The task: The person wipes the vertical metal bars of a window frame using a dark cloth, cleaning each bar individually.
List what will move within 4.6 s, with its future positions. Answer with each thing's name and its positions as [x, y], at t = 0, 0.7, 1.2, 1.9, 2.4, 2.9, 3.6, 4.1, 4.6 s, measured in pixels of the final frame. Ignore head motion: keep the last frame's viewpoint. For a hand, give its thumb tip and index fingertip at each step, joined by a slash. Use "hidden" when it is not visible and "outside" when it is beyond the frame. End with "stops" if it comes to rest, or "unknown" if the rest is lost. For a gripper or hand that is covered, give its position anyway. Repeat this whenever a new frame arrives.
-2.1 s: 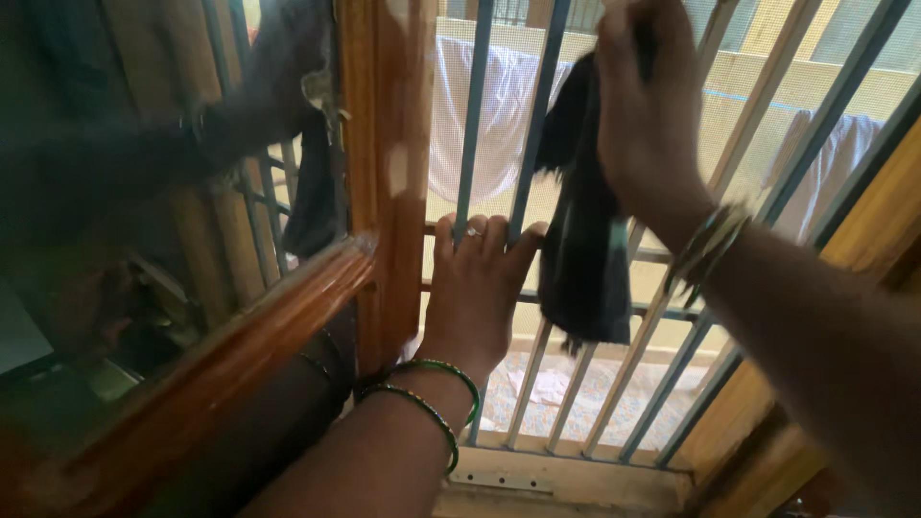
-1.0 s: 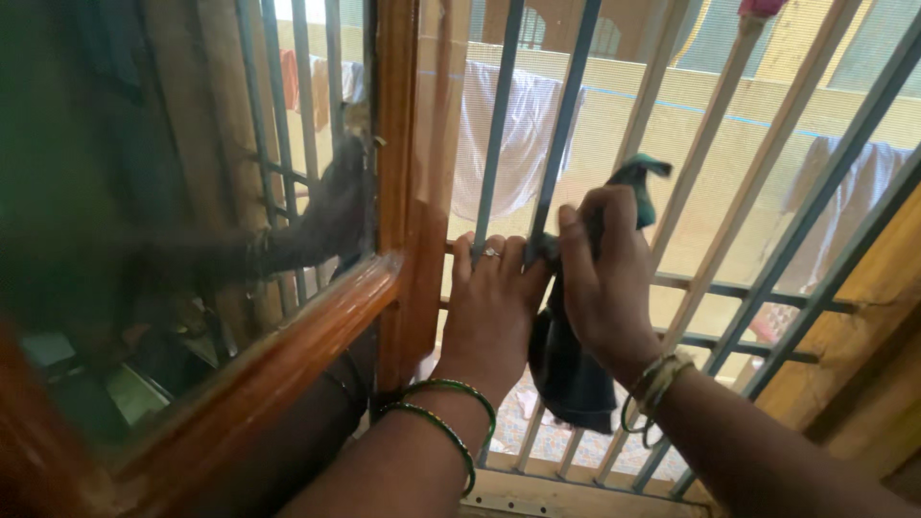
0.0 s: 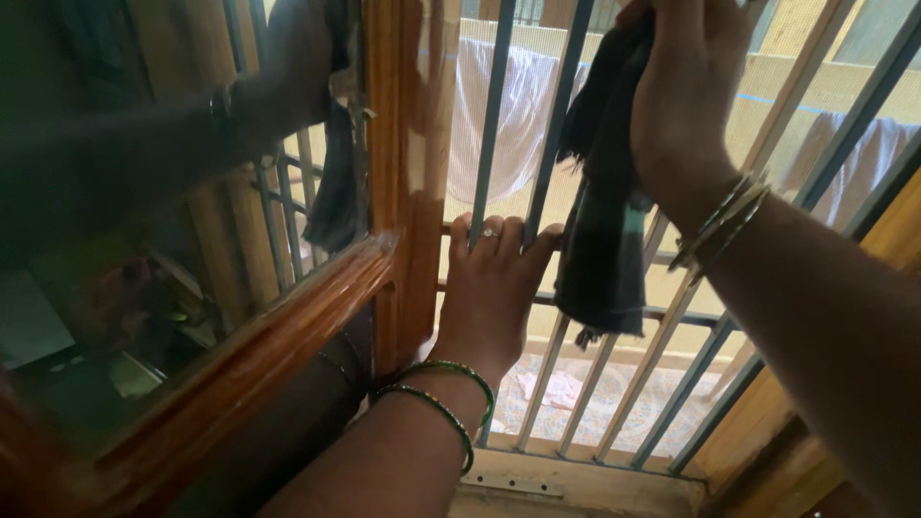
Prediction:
dark green checked cloth: [604, 187] [580, 263] [569, 287] [594, 217] [606, 182] [603, 196] [599, 196] [578, 269] [584, 293]
left hand: [508, 282]/[555, 223] [521, 278]/[540, 250] [512, 282]/[536, 251] [500, 284]/[549, 230] [500, 286]/[545, 235] [496, 295]/[545, 236] [491, 296]/[537, 238] [497, 318]/[519, 222] [490, 284]/[517, 216]
right hand: outside/[642, 35] [594, 128]/[603, 138] [563, 176]/[583, 177] [592, 78]/[615, 77] [588, 33]/[626, 5] [575, 55]/[623, 9] [570, 70]/[620, 15] [533, 196]/[570, 139] [535, 220]/[552, 190]

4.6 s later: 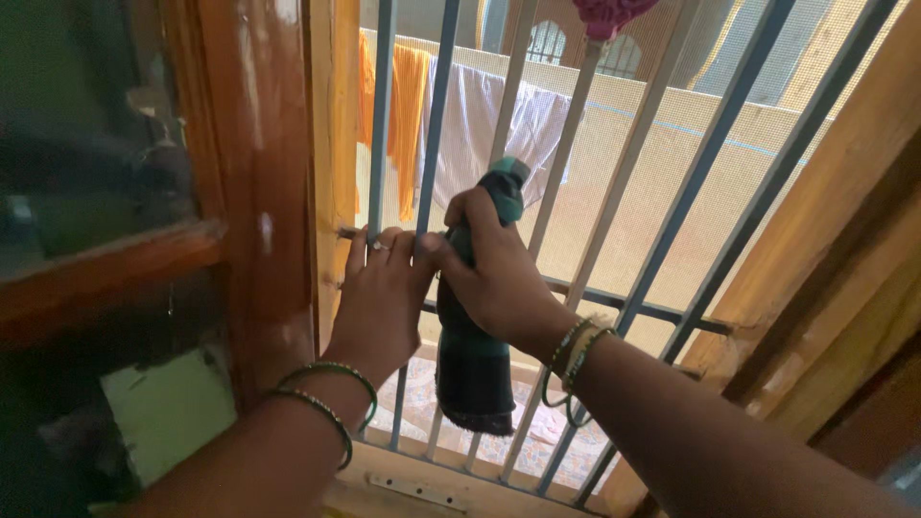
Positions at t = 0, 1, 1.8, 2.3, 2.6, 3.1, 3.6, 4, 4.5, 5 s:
dark green checked cloth: [475, 317] [483, 306] [419, 326] [538, 173] [532, 181] [524, 191] [481, 236] [481, 225] [526, 147] [502, 186]
left hand: [411, 300]/[436, 238] [426, 277]/[444, 335] [396, 198]/[425, 239] [527, 39]/[524, 53] unknown
right hand: [434, 244]/[455, 217] [540, 167]/[543, 156] [641, 151]/[631, 218] [634, 180]/[608, 220] [630, 173]/[625, 235] [635, 173]/[625, 238] [676, 155]/[632, 216] [718, 46]/[668, 116] [720, 41]/[691, 133] [727, 31]/[688, 123]

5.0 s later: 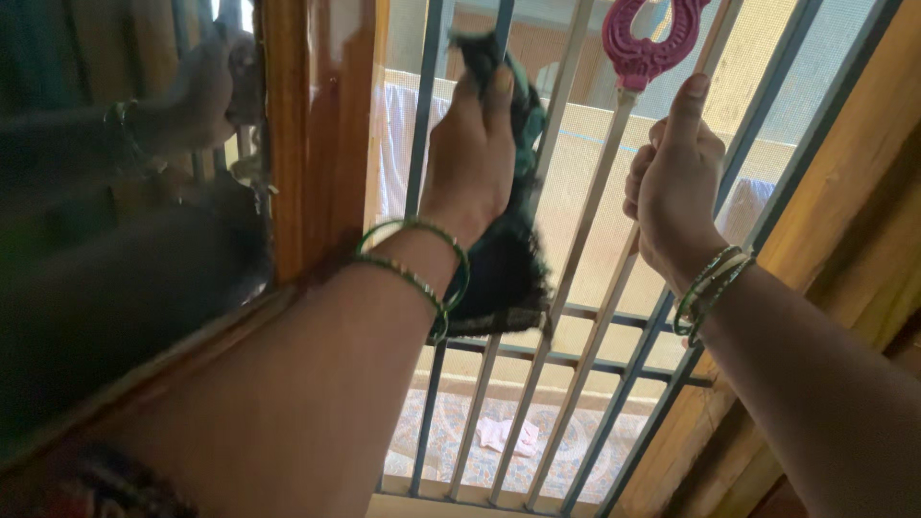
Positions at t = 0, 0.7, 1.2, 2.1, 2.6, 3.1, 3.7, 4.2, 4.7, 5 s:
dark green checked cloth: [511, 216] [488, 273] [519, 169] [486, 281] [481, 289] [512, 161] [492, 237] [481, 296] [520, 156] [509, 176]
left hand: [506, 75]/[503, 89] [497, 153]/[491, 164] [512, 4]/[511, 28] [477, 170]/[479, 183] [462, 186]/[468, 208] outside/[503, 10] [485, 89]/[492, 117] [467, 201]/[468, 205] outside outside/[499, 2]
right hand: [707, 84]/[674, 157] [708, 82]/[674, 152] [696, 83]/[670, 156] [697, 74]/[665, 145] [697, 82]/[662, 151] [686, 82]/[661, 154] [693, 81]/[669, 154] [700, 82]/[666, 152] [690, 85]/[664, 157] [692, 84]/[668, 154]

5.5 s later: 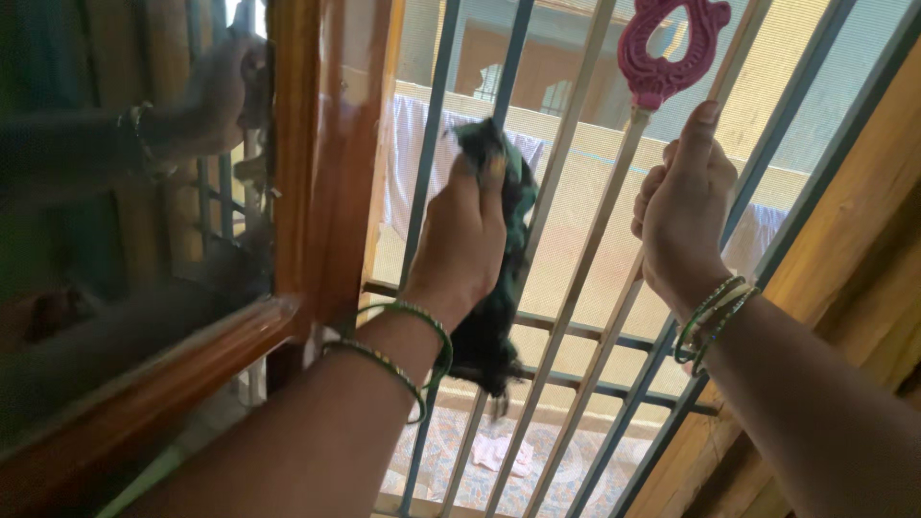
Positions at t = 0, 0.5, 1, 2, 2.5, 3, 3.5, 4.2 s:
dark green checked cloth: [499, 273] [484, 293] [526, 213] [489, 296] [494, 275] [498, 254] [503, 233] [489, 244]
left hand: [496, 164]/[491, 172] [452, 233]/[453, 238] [533, 52]/[509, 46] [484, 209]/[476, 201] unknown

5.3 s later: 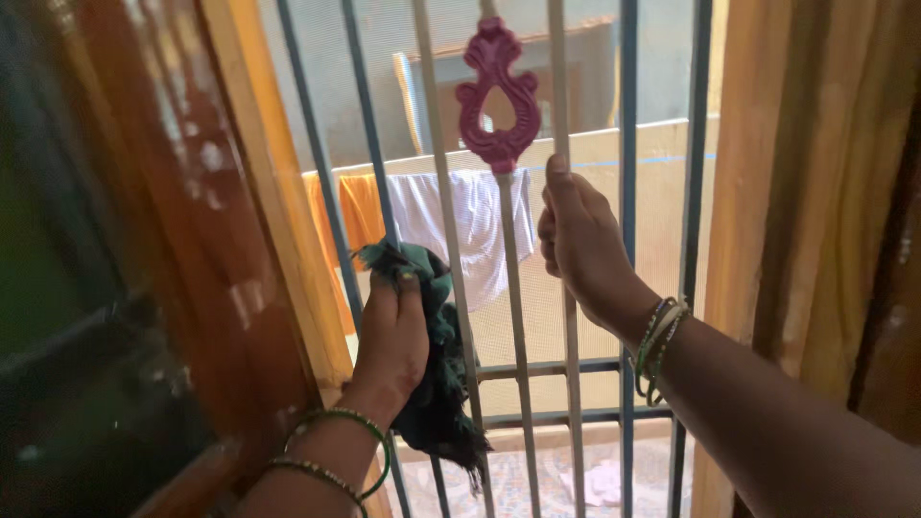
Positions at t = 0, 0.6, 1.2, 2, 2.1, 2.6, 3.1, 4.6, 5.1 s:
dark green checked cloth: [437, 360] [442, 365] [421, 246] [434, 310] [436, 314] [435, 371] [443, 385] [359, 279] [391, 197]
left hand: [409, 272]/[415, 270] [409, 291]/[420, 292] [369, 105]/[368, 116] [396, 196]/[411, 200] [396, 203]/[410, 204] [409, 270]/[421, 281] [422, 309]/[427, 312] [357, 275]/[387, 267] [341, 118]/[341, 123]

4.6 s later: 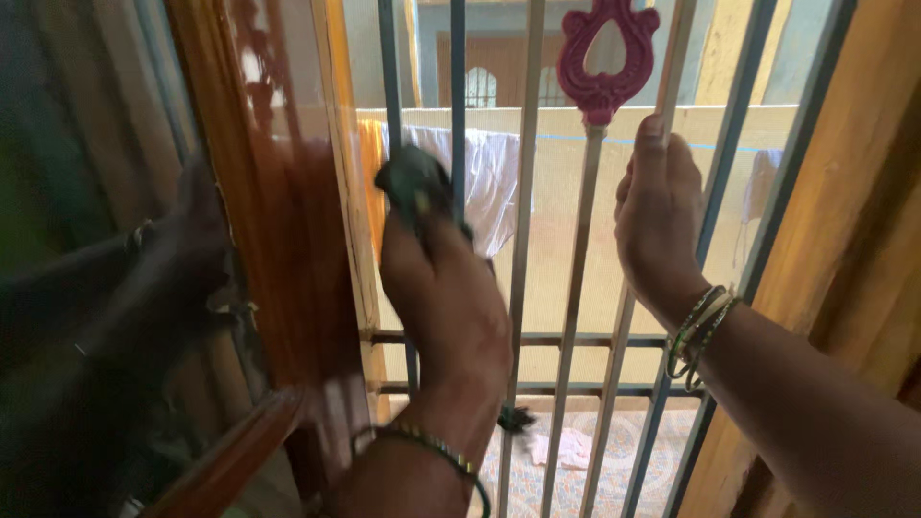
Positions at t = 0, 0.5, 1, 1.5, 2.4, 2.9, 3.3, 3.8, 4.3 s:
dark green checked cloth: [424, 209] [463, 122] [433, 166] [440, 279] [410, 306] [427, 287] [417, 284] [437, 362] [438, 424]
left hand: [426, 204]/[456, 201] [428, 12]/[422, 21] [414, 41]/[392, 21] [404, 109]/[376, 64] [418, 322]/[396, 294] [429, 54]/[424, 76] [407, 77]/[392, 50] [416, 226]/[383, 175] [417, 302]/[386, 262]
right hand: [660, 117]/[637, 173] [652, 128]/[635, 177] [656, 127]/[639, 177] [659, 127]/[638, 176] [654, 132]/[639, 177] [648, 130]/[636, 176] [655, 132]/[641, 175] [652, 134]/[639, 177] [644, 134]/[640, 174]

